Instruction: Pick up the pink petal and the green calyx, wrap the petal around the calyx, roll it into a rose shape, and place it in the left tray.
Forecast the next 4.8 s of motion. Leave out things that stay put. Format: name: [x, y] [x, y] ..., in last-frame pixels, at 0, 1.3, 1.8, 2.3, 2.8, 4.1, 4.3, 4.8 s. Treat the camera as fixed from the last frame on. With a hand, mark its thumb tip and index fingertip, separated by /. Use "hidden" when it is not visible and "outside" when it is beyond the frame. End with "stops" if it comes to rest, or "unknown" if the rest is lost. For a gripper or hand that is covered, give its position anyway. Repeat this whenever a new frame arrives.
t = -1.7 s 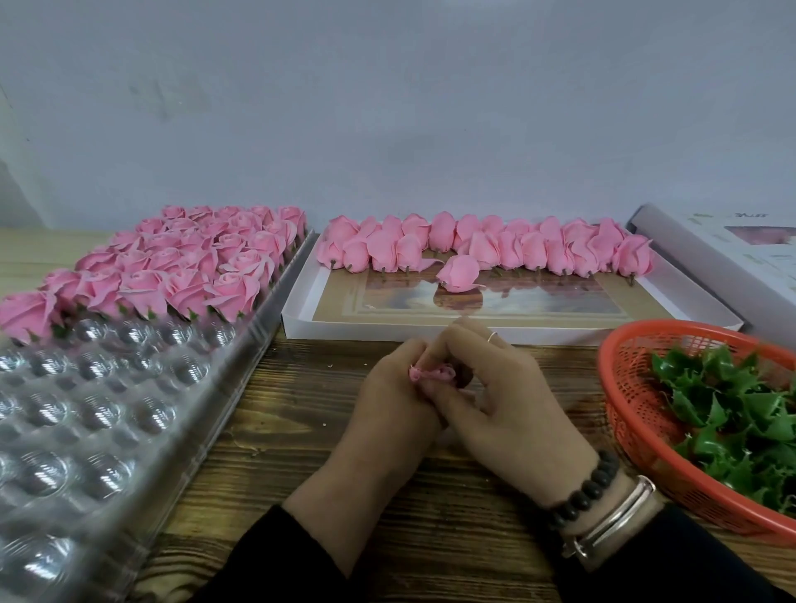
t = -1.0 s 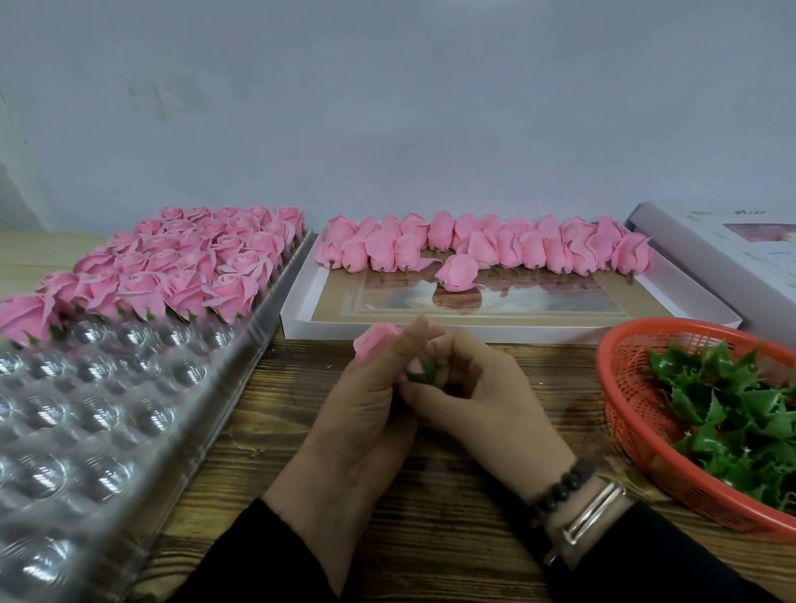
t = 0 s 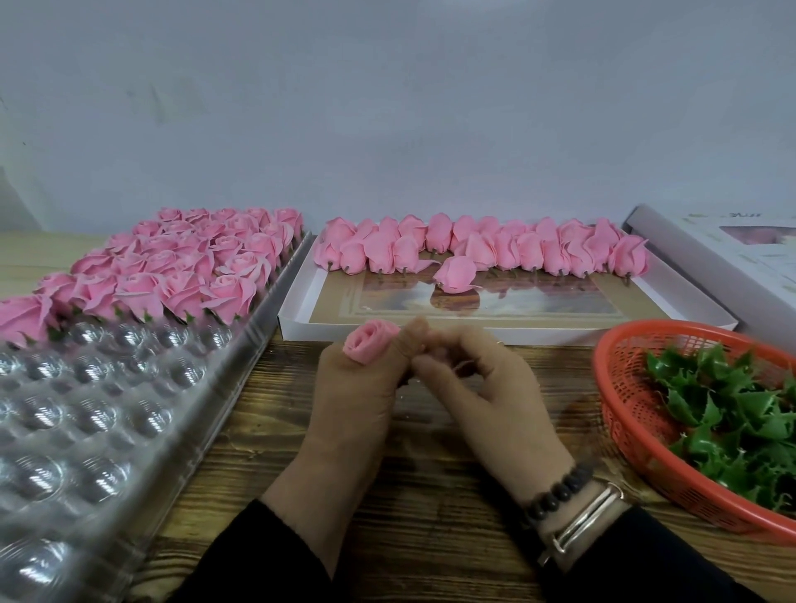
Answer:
pink rose with green calyx: [374, 343] [413, 369] [434, 392] [439, 391] hidden hidden [443, 379] [466, 388]
left hand: [434, 329]/[442, 344] [443, 374]/[435, 377] [448, 412]/[458, 416] [454, 411]/[472, 412] [484, 382]/[499, 378] [472, 417]/[494, 411] [478, 394]/[487, 392] [468, 384]/[497, 384]
right hand: [405, 359]/[406, 345] [381, 399]/[396, 335] [424, 405]/[406, 394] [421, 404]/[413, 394] [424, 342]/[388, 358] [401, 378]/[361, 378] [396, 406]/[392, 326] [422, 356]/[384, 353]

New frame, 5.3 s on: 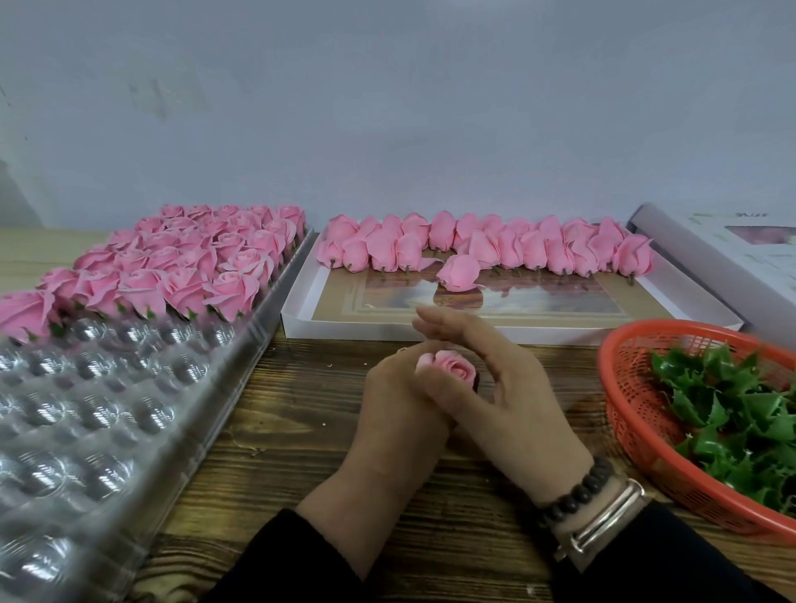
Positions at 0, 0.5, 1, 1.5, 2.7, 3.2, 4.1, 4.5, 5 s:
pink rose with green calyx: [450, 370] [441, 371] [432, 372] [425, 372] [426, 380] [427, 383] [390, 362] [372, 351] [397, 347]
left hand: [472, 370]/[481, 365] [491, 430]/[492, 463] [474, 374]/[489, 370] [456, 376]/[456, 376] [448, 396]/[452, 382] [446, 416]/[451, 400] [481, 399]/[490, 414] [412, 316]/[441, 312] [434, 325]/[465, 319]
right hand: [412, 372]/[409, 310] [406, 379]/[370, 375] [424, 348]/[391, 341] [438, 348]/[417, 317] [404, 401]/[390, 371] [409, 402]/[397, 384] [412, 365]/[373, 336] [391, 402]/[407, 367] [407, 389]/[425, 367]

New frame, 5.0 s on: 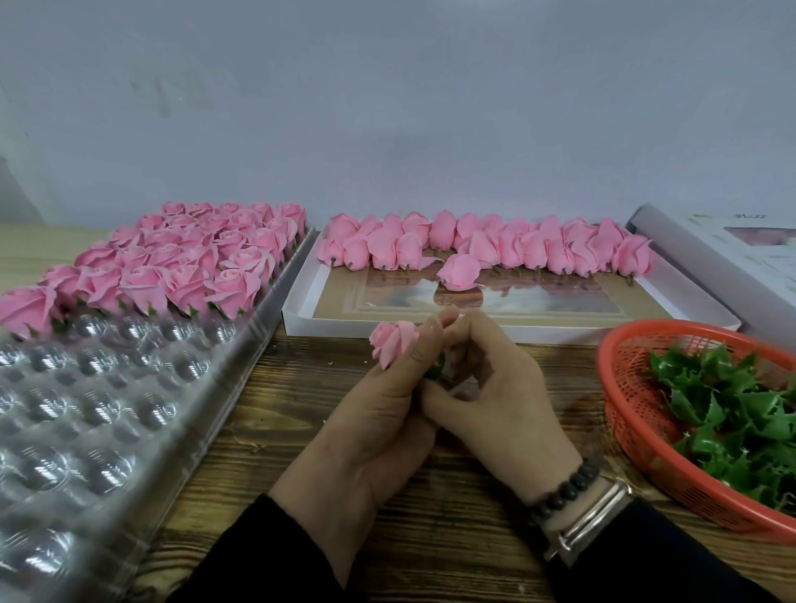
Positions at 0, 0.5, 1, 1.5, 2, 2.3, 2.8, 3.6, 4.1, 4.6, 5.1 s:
pink rose with green calyx: [398, 344] [396, 354] [431, 373] [426, 373] [430, 377] [422, 368] [429, 378] [427, 383] [429, 374] [431, 381] [433, 367]
left hand: [435, 322]/[465, 317] [452, 351]/[429, 368] [459, 396]/[447, 363] [453, 391]/[462, 379] [458, 420]/[461, 367] [459, 383]/[466, 373] [454, 409]/[461, 404] [455, 417]/[459, 407] [456, 395]/[461, 391] [460, 422]/[457, 420] [461, 394]/[459, 362]
right hand: [408, 386]/[426, 364] [422, 352]/[432, 319] [407, 379]/[411, 370] [404, 392]/[396, 364] [405, 390]/[400, 377] [403, 399]/[401, 328] [403, 391]/[397, 379] [421, 392]/[415, 381] [398, 383]/[406, 370] [407, 392]/[404, 381] [406, 380]/[404, 367]

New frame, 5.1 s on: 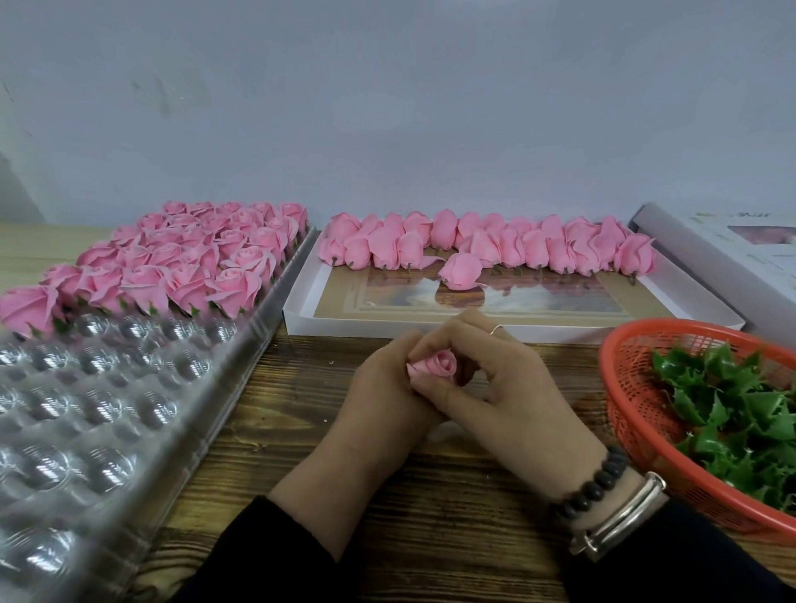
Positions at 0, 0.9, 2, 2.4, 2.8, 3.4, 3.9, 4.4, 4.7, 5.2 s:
pink rose with green calyx: [434, 367] [454, 374] hidden hidden [465, 373] [454, 382] [445, 390] [441, 401] [441, 392] [441, 375]
left hand: [462, 393]/[460, 361] [490, 382]/[502, 385] [487, 362]/[502, 389] [462, 409]/[486, 392] [480, 376]/[493, 386] [474, 413]/[474, 437] [476, 374]/[486, 402] [469, 391]/[474, 383] [465, 420]/[468, 441] [462, 375]/[474, 373]
right hand: [406, 379]/[405, 367] [393, 397]/[393, 325] [433, 333]/[402, 343] [410, 371]/[366, 371] [419, 364]/[402, 307] [413, 370]/[371, 372] [433, 347]/[411, 317] [423, 358]/[387, 335] [410, 373]/[361, 356] [387, 396]/[403, 308]

